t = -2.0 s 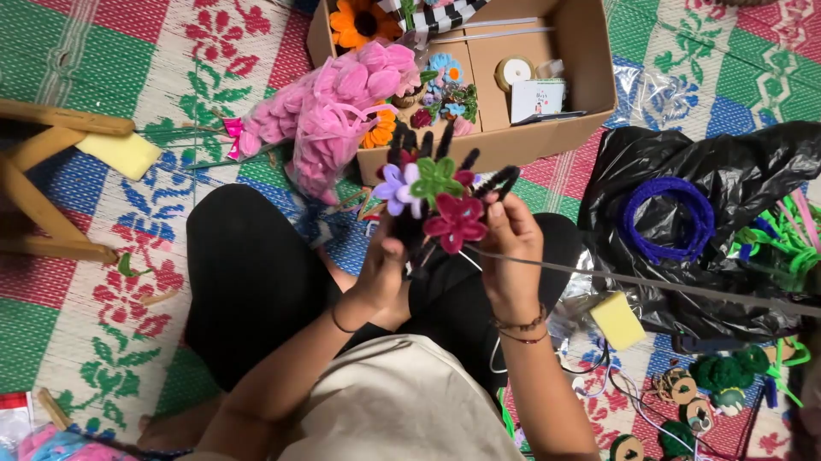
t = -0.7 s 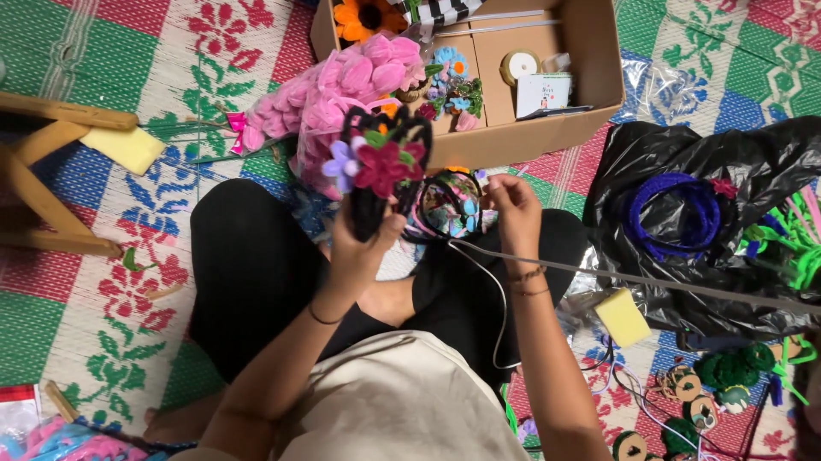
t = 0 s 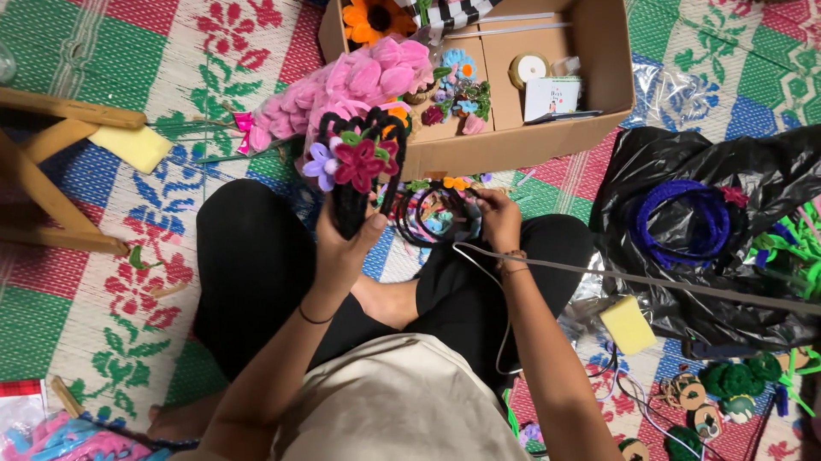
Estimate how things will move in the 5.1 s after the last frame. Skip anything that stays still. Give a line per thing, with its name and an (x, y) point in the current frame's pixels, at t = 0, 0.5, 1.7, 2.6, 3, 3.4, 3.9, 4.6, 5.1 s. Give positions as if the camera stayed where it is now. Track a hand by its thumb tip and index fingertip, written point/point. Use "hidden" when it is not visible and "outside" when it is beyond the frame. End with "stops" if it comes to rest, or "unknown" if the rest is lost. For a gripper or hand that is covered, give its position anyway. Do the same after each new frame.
bunch of black flower headbands: (355, 166) (358, 163) (400, 168) (384, 165) (358, 149) (350, 153) (341, 150) (351, 155) (391, 164)
black headband with orange flower: (449, 209) (462, 180) (425, 195) (384, 191) (354, 175) (343, 171) (337, 162) (359, 169) (397, 184)
black headband with green flower: (427, 215) (427, 215) (427, 215) (427, 215) (427, 215) (427, 215) (423, 210) (472, 162) (428, 189)
left hand: (386, 217)/(368, 199) (392, 209)/(370, 192) (400, 234)/(409, 174) (415, 211)/(389, 178) (388, 197)/(370, 171) (373, 194)/(357, 166) (381, 198)/(354, 168) (386, 201)/(375, 179) (421, 221)/(418, 186)
right hand: (477, 202)/(477, 192) (497, 196)/(501, 183) (427, 232)/(437, 218) (412, 241)/(420, 211) (464, 218)/(459, 201) (443, 209)/(446, 191) (442, 218)/(443, 209) (487, 202)/(499, 187) (436, 227)/(448, 217)

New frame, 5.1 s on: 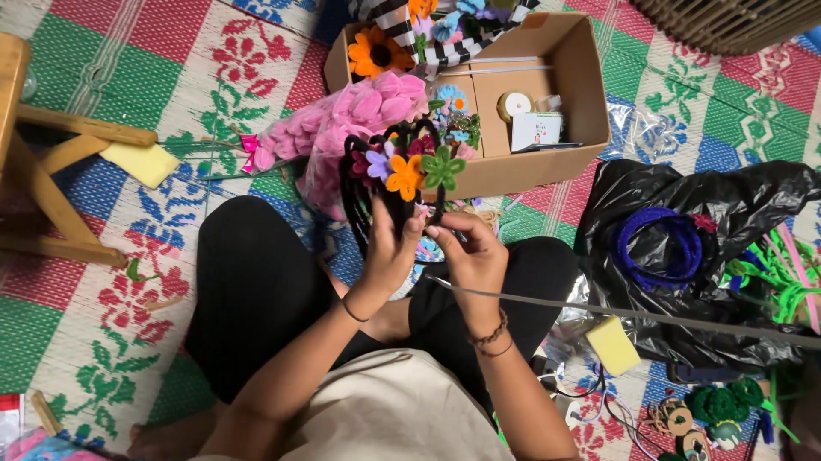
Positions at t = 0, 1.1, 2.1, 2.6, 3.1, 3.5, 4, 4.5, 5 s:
bunch of black flower headbands: (391, 173) (364, 163) (344, 163) (362, 163) (396, 164) (400, 173) (419, 179) (408, 177) (471, 258)
black headband with orange flower: (402, 177) (376, 166) (352, 166) (384, 158) hidden hidden hidden hidden hidden
black headband with green flower: (430, 173) (363, 177) (341, 169) (378, 165) (411, 176) hidden hidden hidden hidden
black headband with lilac flower: (420, 222) (420, 222) (409, 227) (455, 152) (441, 163) (437, 172) (435, 189) (416, 194) (485, 276)
left hand: (419, 221)/(414, 194) (393, 202)/(375, 175) (374, 200)/(350, 180) (410, 206)/(383, 184) (424, 220)/(403, 177) (421, 222)/(406, 183) (432, 241)/(420, 190) (428, 229)/(406, 190) (472, 322)/(471, 287)
right hand: (432, 230)/(443, 221) (433, 232)/(429, 225) (425, 224)/(422, 218) (472, 198)/(483, 188) (436, 217)/(445, 212) (434, 225)/(439, 221) (426, 232)/(422, 231) (466, 225)/(490, 201) (471, 241)/(506, 190)

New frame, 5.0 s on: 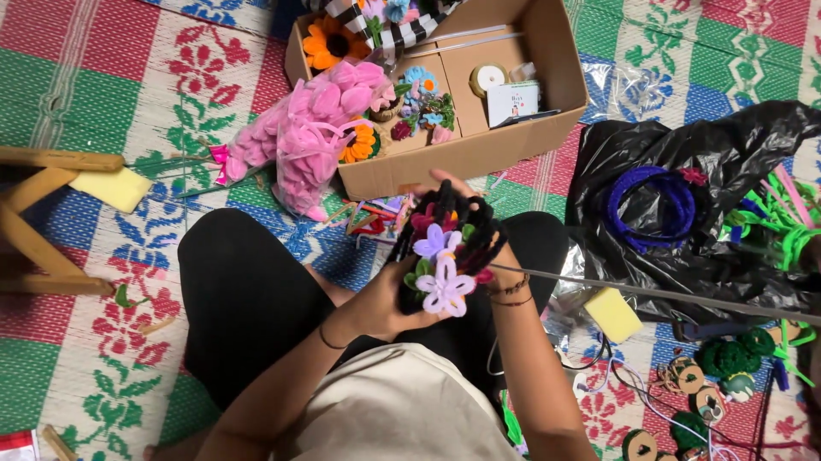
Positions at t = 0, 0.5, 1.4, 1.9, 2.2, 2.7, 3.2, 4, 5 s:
bunch of black flower headbands: (443, 250) (449, 250) (418, 232) (426, 214) (425, 210) (425, 209) (397, 217) (358, 193) (362, 189)
black headband with lilac flower: (445, 271) (451, 272) (425, 228) (436, 212) (432, 206) (430, 206) (402, 210) (360, 183) (353, 184)
black headband with dark red flower: (679, 209) (679, 209) (686, 206) (680, 214) (672, 197) (684, 181) (585, 128) (415, 180) (413, 179)
left hand: (444, 317)/(441, 281) (443, 344)/(441, 321) (435, 284)/(432, 269) (446, 260)/(442, 254) (443, 253)/(438, 247) (440, 250)/(437, 246) (415, 260)/(413, 252) (397, 242)/(389, 215) (410, 228)/(408, 224)
right hand: (444, 232)/(477, 174) (430, 230)/(441, 192) (692, 197)/(708, 183) (696, 212)/(716, 204) (695, 201)/(705, 192) (731, 181)/(721, 175) (619, 157)/(617, 128) (402, 246)/(415, 215) (430, 245)/(419, 234)

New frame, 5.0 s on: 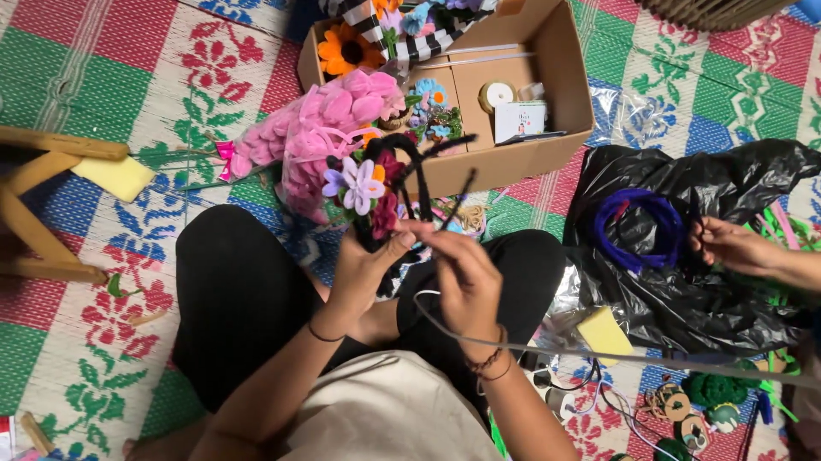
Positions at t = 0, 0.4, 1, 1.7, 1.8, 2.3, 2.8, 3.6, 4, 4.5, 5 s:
bunch of black flower headbands: (372, 192) (410, 223) (386, 202) (400, 205) (410, 208) (424, 256) (431, 238) (370, 213) (367, 213) (371, 204) (402, 173)
black headband with lilac flower: (364, 187) (410, 212) (396, 201) (400, 205) (404, 208) hidden hidden hidden hidden hidden hidden
black headband with dark red flower: (423, 186) (429, 240) (476, 172) (450, 211) (454, 215) (443, 263) (433, 241) (370, 218) (367, 214) (371, 205) (403, 173)
black headband with dark red flower: hidden (688, 237) (688, 237) (688, 237) (688, 237) (688, 237) (688, 237) (688, 237) (688, 237) (678, 250) (533, 210)
left hand: (416, 233)/(414, 229) (434, 300)/(425, 273) (436, 263)/(417, 232) (433, 256)/(418, 248) (432, 261)/(420, 258) (405, 339)/(415, 323) (421, 262)/(411, 268) (348, 244)/(343, 244) (351, 236)/(348, 241) (360, 232)/(354, 228) (396, 202)/(395, 208)
right hand: (434, 251)/(425, 240) (467, 211)/(456, 200) (453, 233)/(455, 217) (460, 252)/(511, 231) (445, 244)/(539, 201) (441, 256)/(447, 228) (449, 252)/(468, 209) (720, 322)/(731, 326) (712, 278)/(736, 271) (683, 258)/(707, 245) (585, 194)/(585, 166)

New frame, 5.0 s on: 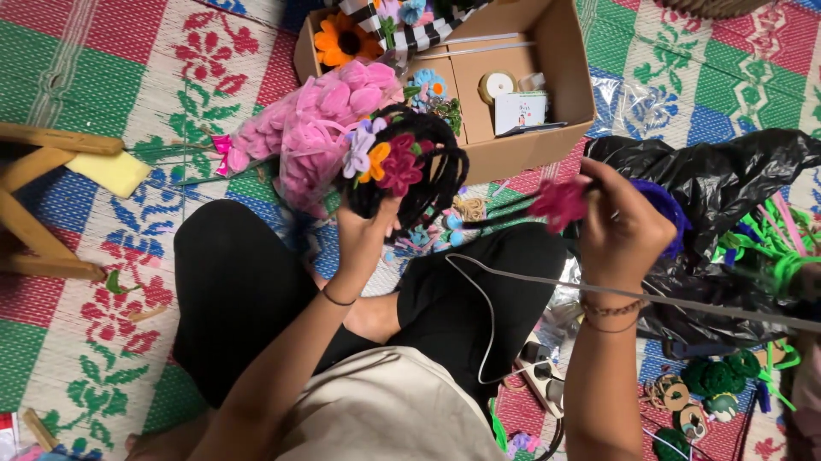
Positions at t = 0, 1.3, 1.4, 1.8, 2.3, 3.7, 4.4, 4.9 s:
bunch of black flower headbands: (402, 166) (447, 201) (449, 202) (446, 199) (447, 205) (444, 220) (380, 142) (329, 132)
black headband with dark red flower: (403, 166) (441, 207) (444, 209) (453, 209) (450, 231) hidden hidden hidden
black headband with dark red flower: (539, 207) (471, 215) (473, 217) (475, 219) (475, 234) hidden hidden hidden
left hand: (396, 196)/(395, 202) (443, 247)/(434, 202) (445, 245)/(432, 203) (417, 259)/(422, 208) (426, 219)/(422, 211) (428, 266)/(438, 201) (354, 190)/(348, 161) (292, 172)/(304, 144)
right hand: (590, 187)/(591, 158) (498, 192)/(496, 158) (500, 189)/(494, 157) (489, 176)/(502, 186) (466, 202)/(490, 147) (457, 239)/(462, 166) (403, 151)/(416, 92) (365, 175)/(375, 84)

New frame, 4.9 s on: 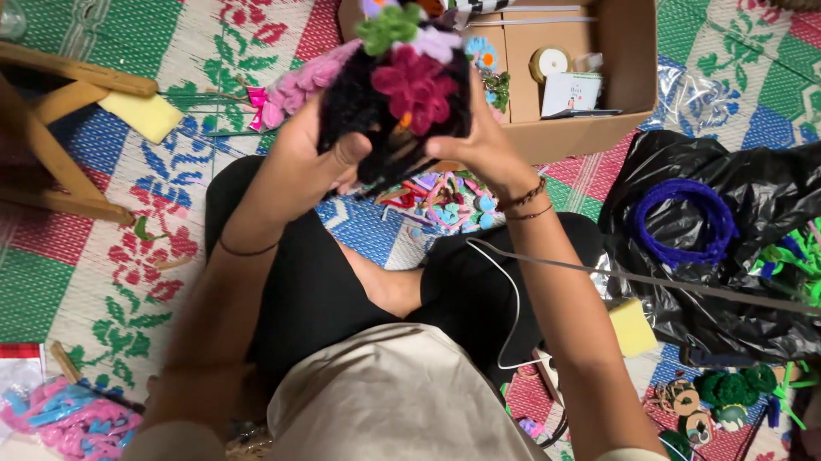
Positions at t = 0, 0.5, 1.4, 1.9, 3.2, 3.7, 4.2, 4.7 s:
bunch of black flower headbands: (395, 102) (276, 101) (299, 127) (344, 122) (287, 111) (294, 118) stops
small tan hair clips: hidden (370, 189) (392, 194) (492, 197) (441, 198) hidden hidden hidden
left hand: (361, 146)/(368, 113) (244, 145)/(252, 132) (287, 169)/(284, 147) (358, 176)/(335, 157) (304, 154)/(273, 135) (308, 165)/(280, 141) stops
right hand: (423, 153)/(444, 53) (380, 193)/(384, 189) (388, 199)/(384, 194) (483, 196)/(477, 197) (449, 205)/(445, 193) (403, 231)/(398, 220) (402, 212)/(410, 180) (397, 245)/(394, 243)

